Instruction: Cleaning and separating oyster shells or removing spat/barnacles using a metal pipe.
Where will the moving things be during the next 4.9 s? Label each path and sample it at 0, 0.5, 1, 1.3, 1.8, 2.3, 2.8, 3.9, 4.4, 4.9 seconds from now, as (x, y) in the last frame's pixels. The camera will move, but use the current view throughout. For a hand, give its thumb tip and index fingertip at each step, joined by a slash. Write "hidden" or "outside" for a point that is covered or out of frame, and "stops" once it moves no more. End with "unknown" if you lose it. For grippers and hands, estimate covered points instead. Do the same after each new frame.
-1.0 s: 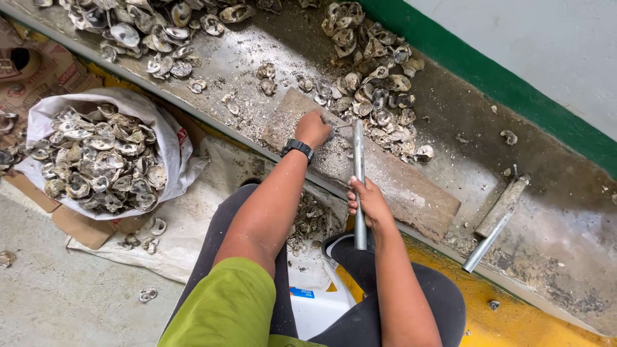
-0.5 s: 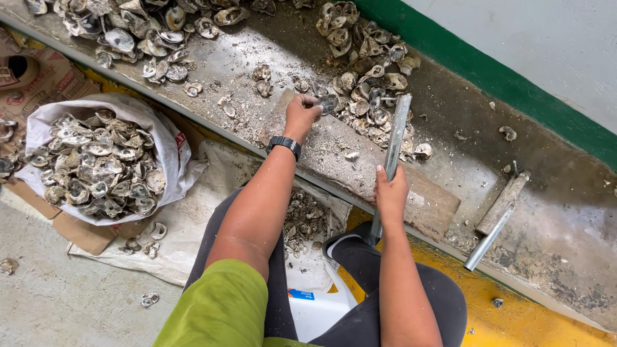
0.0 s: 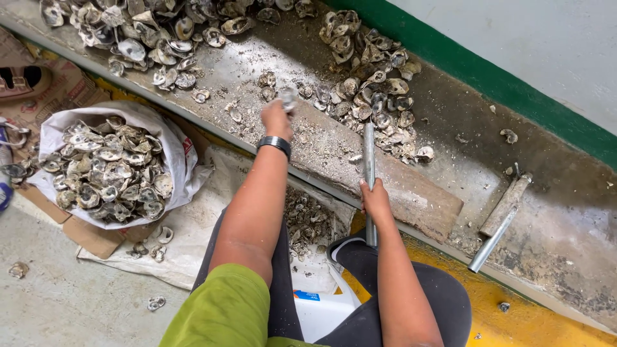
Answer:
long metal pipe: (369, 183) (367, 182) (364, 183) (366, 179) (363, 181) (365, 182) (372, 173) (364, 172) (352, 180) (372, 185)
grey oyster shell: (287, 97) (115, 150) hidden hidden hidden hidden hidden hidden hidden hidden
rough pale oyster shell: hidden hidden hidden hidden (355, 86) (326, 130) (324, 128) (321, 139) (323, 138) (323, 121)
left hand: (281, 100)/(284, 97) (100, 149)/(99, 143) (189, 106)/(184, 105) (360, 91)/(356, 85) (350, 85)/(346, 97) (327, 137)/(324, 125) (320, 127)/(319, 123) (311, 135)/(310, 133) (311, 134)/(310, 133) (313, 121)/(316, 121)
right hand: (360, 182)/(366, 186) (358, 182)/(364, 184) (359, 184)/(369, 186) (361, 180)/(369, 187) (357, 179)/(362, 184) (357, 182)/(364, 186) (363, 176)/(366, 184) (357, 178)/(364, 187) (349, 186)/(360, 189) (374, 175)/(360, 185)

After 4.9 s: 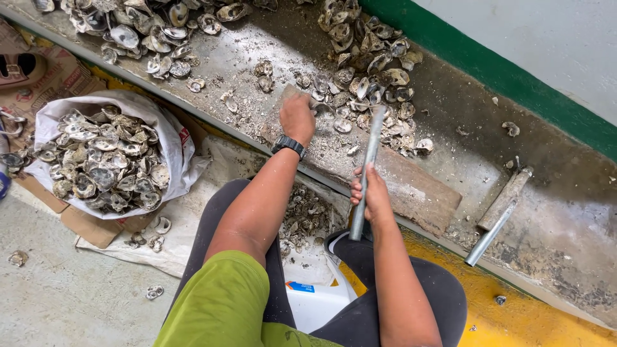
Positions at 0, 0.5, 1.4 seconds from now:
long metal pipe: (367, 173) (375, 170) (380, 167)
left hand: (308, 108)/(310, 108) (317, 104)/(318, 99) (344, 131)/(346, 125)
right hand: (370, 163)/(355, 174) (371, 165)/(366, 173) (374, 163)/(372, 173)

